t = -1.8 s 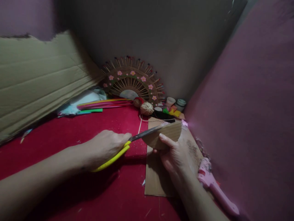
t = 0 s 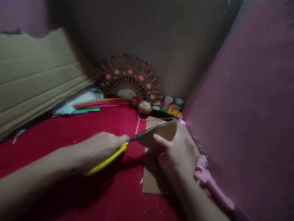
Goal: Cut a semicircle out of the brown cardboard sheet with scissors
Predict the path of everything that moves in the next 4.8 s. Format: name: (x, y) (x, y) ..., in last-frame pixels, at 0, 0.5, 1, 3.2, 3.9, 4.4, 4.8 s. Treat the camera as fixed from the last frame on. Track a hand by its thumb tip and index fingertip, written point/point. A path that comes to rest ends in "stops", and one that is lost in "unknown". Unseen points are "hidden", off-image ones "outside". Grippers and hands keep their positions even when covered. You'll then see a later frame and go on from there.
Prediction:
yellow-handled scissors: (126, 143) (126, 142) (121, 128) hidden (130, 145) stops
brown cardboard semicircle: (158, 134) (156, 135) (158, 135) (169, 130) stops
left hand: (121, 149)/(122, 151) (119, 148)/(121, 147) (125, 136)/(128, 131) unknown

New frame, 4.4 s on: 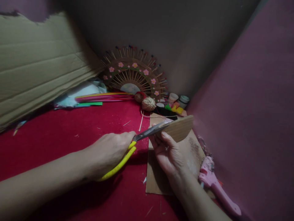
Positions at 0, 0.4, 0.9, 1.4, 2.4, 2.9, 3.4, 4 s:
right hand: (161, 134)/(165, 126) (160, 134)/(164, 126) (160, 133)/(165, 127) (159, 134)/(162, 129) (156, 135)/(159, 130) (161, 132)/(161, 131) stops

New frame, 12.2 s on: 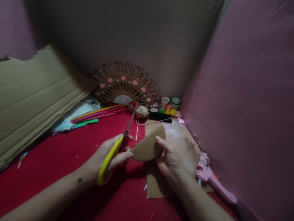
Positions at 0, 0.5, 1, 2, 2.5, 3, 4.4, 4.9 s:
yellow-handled scissors: (121, 141) (120, 149) (125, 151) (127, 156) (126, 157) (121, 143) (109, 129) (121, 143)
brown cardboard semicircle: (149, 145) (150, 146) (151, 144) (150, 147) (150, 148) (150, 144) (132, 156) (151, 136)
left hand: (134, 152)/(132, 143) (131, 149)/(132, 142) (126, 156)/(130, 144) (121, 158)/(127, 144) (120, 160)/(127, 146) (128, 145)/(128, 139) (124, 140)/(124, 128) (123, 146)/(126, 141)
right hand: (156, 138)/(156, 136) (158, 137)/(158, 130) (159, 136)/(159, 130) (157, 138)/(155, 133) (156, 138)/(156, 134) (160, 135)/(159, 132) (143, 149)/(144, 136) (156, 132)/(157, 124)

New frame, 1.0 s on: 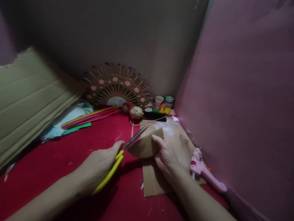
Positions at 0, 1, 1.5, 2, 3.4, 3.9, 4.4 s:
yellow-handled scissors: (120, 153) (123, 159) (122, 159) (116, 146) (102, 133) (116, 146) (118, 150)
brown cardboard semicircle: (146, 145) (144, 148) (144, 148) (144, 145) (127, 158) (145, 137) (156, 129)
left hand: (121, 159)/(125, 146) (117, 160)/(123, 146) (116, 163)/(123, 148) (123, 148)/(123, 141) (118, 143)/(117, 131) (118, 149)/(121, 143) (118, 152)/(122, 143)
right hand: (153, 136)/(153, 130) (151, 138)/(149, 134) (150, 138)/(150, 134) (153, 135)/(153, 132) (138, 150)/(137, 137) (149, 132)/(150, 125) (160, 126)/(163, 119)

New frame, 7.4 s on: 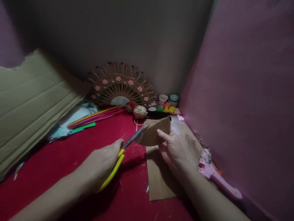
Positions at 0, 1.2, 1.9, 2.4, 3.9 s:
yellow-handled scissors: (122, 151) (123, 153) (122, 154) (124, 157) hidden
brown cardboard semicircle: (153, 133) (150, 135) (148, 138) (148, 143) (143, 146)
left hand: (120, 155)/(124, 145) (122, 157)/(124, 147) (118, 168)/(120, 156) (120, 170)/(122, 161) unknown
right hand: (158, 131)/(160, 121) (159, 128)/(160, 123) (156, 130)/(156, 125) (157, 129)/(157, 128) (154, 132)/(153, 132)

